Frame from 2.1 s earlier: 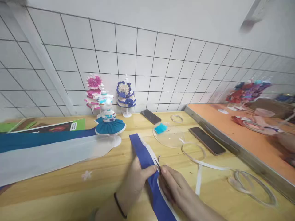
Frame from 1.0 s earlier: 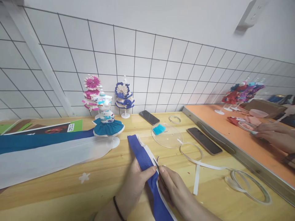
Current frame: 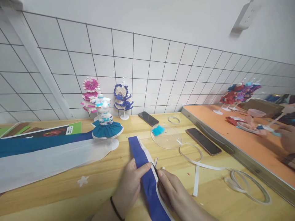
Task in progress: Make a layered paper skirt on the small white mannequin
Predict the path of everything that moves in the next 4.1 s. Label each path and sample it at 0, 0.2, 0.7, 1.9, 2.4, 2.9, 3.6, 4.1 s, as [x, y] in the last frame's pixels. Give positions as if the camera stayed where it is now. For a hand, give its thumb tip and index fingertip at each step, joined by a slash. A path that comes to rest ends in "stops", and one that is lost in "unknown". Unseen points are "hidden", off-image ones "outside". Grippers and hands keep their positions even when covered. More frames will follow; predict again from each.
left hand: [154, 163]/[153, 156] [157, 166]/[155, 162] [158, 167]/[156, 163] [154, 162]/[152, 158] [156, 166]/[154, 160] [157, 167]/[155, 163] [152, 159]/[152, 155] [154, 164]/[151, 159]
right hand: [158, 169]/[161, 189] [159, 168]/[161, 188] [160, 168]/[156, 184] [158, 170]/[158, 187] [160, 168]/[157, 184] [160, 168]/[158, 185] [160, 172]/[155, 186] [160, 169]/[155, 185]

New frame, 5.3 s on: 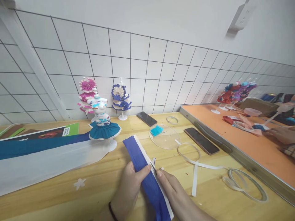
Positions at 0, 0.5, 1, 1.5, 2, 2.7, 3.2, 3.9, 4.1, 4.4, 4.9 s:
blue paper strip with white edge: [147, 175] [148, 176] [148, 175] [148, 176] [148, 176] [148, 175] [146, 175] [143, 175] [143, 176] [143, 176] [139, 175]
black and yellow thread snips: [156, 171] [156, 171] [156, 170] [156, 172] [156, 172] [158, 174] [156, 172] [159, 175] [161, 176] [159, 172] [158, 173]
left hand: [153, 165]/[150, 160] [154, 167]/[151, 161] [153, 165]/[150, 160] [151, 161]/[147, 157] stops
right hand: [158, 170]/[155, 187] [157, 170]/[152, 185] [157, 169]/[152, 184] [158, 171]/[151, 185] [157, 171]/[152, 185] [159, 169]/[150, 181] [159, 171]/[153, 185] [160, 167]/[158, 188] [161, 167]/[156, 187] [162, 168]/[170, 193] [160, 170]/[171, 193]

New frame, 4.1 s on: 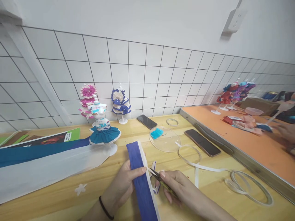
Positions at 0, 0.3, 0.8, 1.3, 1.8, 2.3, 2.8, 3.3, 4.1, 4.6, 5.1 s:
blue paper strip with white edge: [143, 180] [143, 180] [139, 179] [140, 178] [133, 174] [140, 177] [131, 170] [131, 169] [131, 173] stops
black and yellow thread snips: [161, 179] [159, 176] [158, 177] [160, 178] [160, 176] [169, 164] [169, 152] [185, 145] [154, 194] [153, 192] [164, 184]
left hand: [148, 167]/[146, 161] [149, 168]/[147, 160] [148, 165]/[147, 164] [148, 165]/[145, 164] [140, 154]/[137, 151] [145, 158]/[143, 156] [139, 153]/[138, 145] [137, 151]/[138, 145] [140, 158]/[136, 148] [139, 158]/[136, 146] [138, 158]/[137, 153]
right hand: [160, 170]/[156, 191] [161, 171]/[170, 197] [160, 174]/[171, 197] [160, 170]/[164, 197] [160, 169]/[158, 189] [156, 170]/[158, 163] [161, 155]/[166, 162] [180, 150]/[187, 158] [155, 174]/[146, 200] [153, 172]/[143, 195] [163, 162]/[151, 178]

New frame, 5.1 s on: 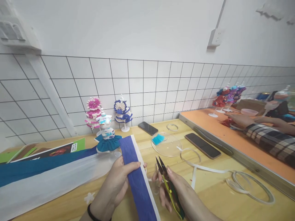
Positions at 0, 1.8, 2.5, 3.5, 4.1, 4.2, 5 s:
black and yellow thread snips: [168, 185] [157, 186] [155, 183] [154, 180] [153, 179] stops
left hand: [142, 162]/[141, 158] [150, 167]/[146, 160] [149, 165]/[146, 159] [148, 163]/[147, 157] [148, 163]/[146, 158] [147, 164]/[146, 158] [147, 163]/[145, 156]
right hand: [165, 165]/[156, 180] [154, 170]/[141, 187] [152, 167]/[143, 178] [150, 167]/[146, 183] [150, 169]/[146, 185] stops

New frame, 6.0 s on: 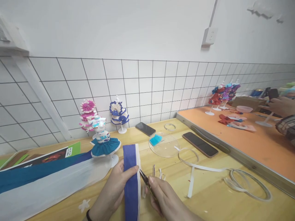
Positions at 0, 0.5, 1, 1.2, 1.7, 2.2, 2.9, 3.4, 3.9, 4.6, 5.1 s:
blue paper strip with white edge: [132, 182] [132, 183] [132, 183] [131, 183] [132, 182] [124, 181] [126, 183] [135, 185] [135, 182] [134, 183] [132, 180]
black and yellow thread snips: [148, 184] [148, 183] [147, 184] [145, 185] [147, 183] [153, 181] [165, 171] [161, 172] [153, 175] [153, 177] [150, 177]
thin white paper offcut: [144, 191] [144, 191] [144, 191] [144, 191] [144, 191] [130, 163] [149, 178] [148, 165] [149, 166] [149, 166] [145, 167]
left hand: [141, 164]/[139, 159] [141, 165]/[139, 160] [136, 163]/[136, 165] [139, 163]/[141, 163] [138, 162]/[139, 161] [128, 156]/[128, 156] [126, 156]/[126, 155] [136, 159]/[137, 160] stops
right hand: [150, 174]/[147, 197] [150, 175]/[147, 195] [148, 179]/[150, 200] [147, 180]/[149, 200] [149, 176]/[148, 197] [150, 167]/[148, 186] [160, 159]/[164, 174] [156, 158]/[152, 175] [153, 167]/[152, 183] [152, 168]/[155, 188] [150, 172]/[153, 189]

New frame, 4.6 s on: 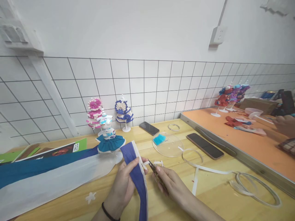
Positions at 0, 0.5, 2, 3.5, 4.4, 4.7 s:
blue paper strip with white edge: [138, 178] [137, 175] [142, 176] [141, 175] [144, 175] [146, 177]
black and yellow thread snips: [157, 174] [154, 174] [171, 159] [157, 168] [158, 181] [158, 181]
thin blue and white paper offcut: [158, 175] [158, 175] [163, 171] [166, 165] stops
thin white paper offcut: [153, 163] [150, 165] [157, 179] [158, 165] stops
left hand: [140, 157]/[140, 157] [139, 157]/[141, 156] [143, 160]/[143, 160] [146, 161]/[142, 161] [146, 163]/[143, 159] [151, 166]/[148, 163]
right hand: [156, 165]/[159, 185] [155, 169]/[157, 186] [165, 157]/[164, 160] [157, 164]/[155, 175] [154, 167]/[151, 172] [155, 167]/[149, 171]

